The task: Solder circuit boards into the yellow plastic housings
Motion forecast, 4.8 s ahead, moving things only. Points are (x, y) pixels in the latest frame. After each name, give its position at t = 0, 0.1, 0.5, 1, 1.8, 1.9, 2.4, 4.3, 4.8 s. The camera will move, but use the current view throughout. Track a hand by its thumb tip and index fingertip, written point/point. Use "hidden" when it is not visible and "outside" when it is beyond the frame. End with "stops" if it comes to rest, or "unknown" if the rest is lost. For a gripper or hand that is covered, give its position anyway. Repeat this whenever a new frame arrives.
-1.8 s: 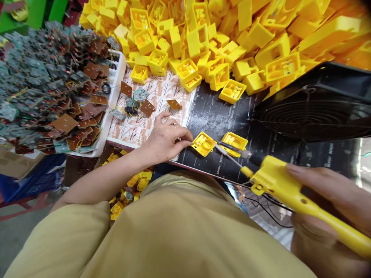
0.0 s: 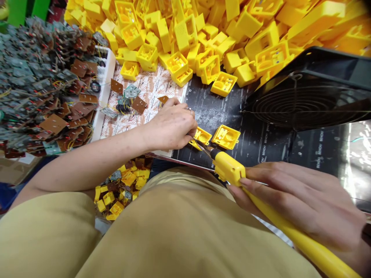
yellow soldering gun: hidden hidden (260, 176) (260, 162) (257, 184) (253, 183) (250, 183) (260, 177) (256, 173)
wired circuit board assembly: (164, 100) (164, 100) (164, 100) (176, 139) (166, 100) stops
left hand: (188, 133)/(185, 138) (188, 133)/(185, 138) (188, 134)/(187, 136) (184, 121)/(175, 120) (188, 134)/(186, 138) (188, 134)/(186, 138) (188, 133)/(185, 138) (193, 130)/(191, 132) (193, 129)/(191, 133)

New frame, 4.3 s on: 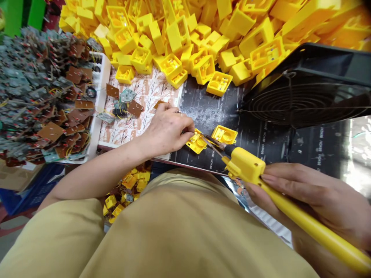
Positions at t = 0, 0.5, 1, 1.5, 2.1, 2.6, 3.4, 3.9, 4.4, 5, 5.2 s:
yellow soldering gun: (258, 178) (252, 174) (287, 159) (240, 105) (212, 106) (205, 111) (212, 109) (250, 125) (249, 142) (248, 162) (246, 161)
yellow plastic housing: (197, 142) (196, 142) (199, 141) (193, 153) stops
yellow plastic housing: (224, 136) (224, 136) (224, 136) (213, 124) (194, 125) (188, 128) (188, 128) (195, 124) stops
wired circuit board assembly: (159, 104) (159, 104) (159, 104) (159, 104) (169, 140) (169, 139) (175, 139) stops
left hand: (190, 132)/(188, 134) (190, 131)/(188, 135) (194, 135)/(194, 128) (169, 133)/(176, 122) (152, 127)/(153, 129) (160, 132)/(162, 129) (179, 123)/(181, 125) (183, 125)/(183, 126) stops
right hand: (241, 186)/(257, 181) (250, 181)/(256, 185) (248, 172)/(250, 150) (213, 135)/(212, 121) (197, 135)/(195, 116) (193, 137)/(188, 121) (191, 136)/(193, 117) (215, 137)/(217, 125) unknown

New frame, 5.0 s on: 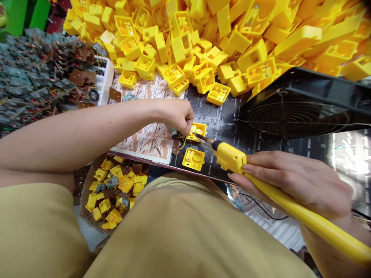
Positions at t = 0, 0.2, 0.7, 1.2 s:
yellow soldering gun: (246, 170) (244, 169) (255, 160) (264, 154)
left hand: (183, 133)/(184, 134) (184, 133)/(184, 134) (184, 132)/(185, 133) (162, 124)/(169, 118)
right hand: (233, 173)/(246, 173) (230, 171)/(241, 170) (245, 170)/(258, 169) (248, 160)/(266, 136)

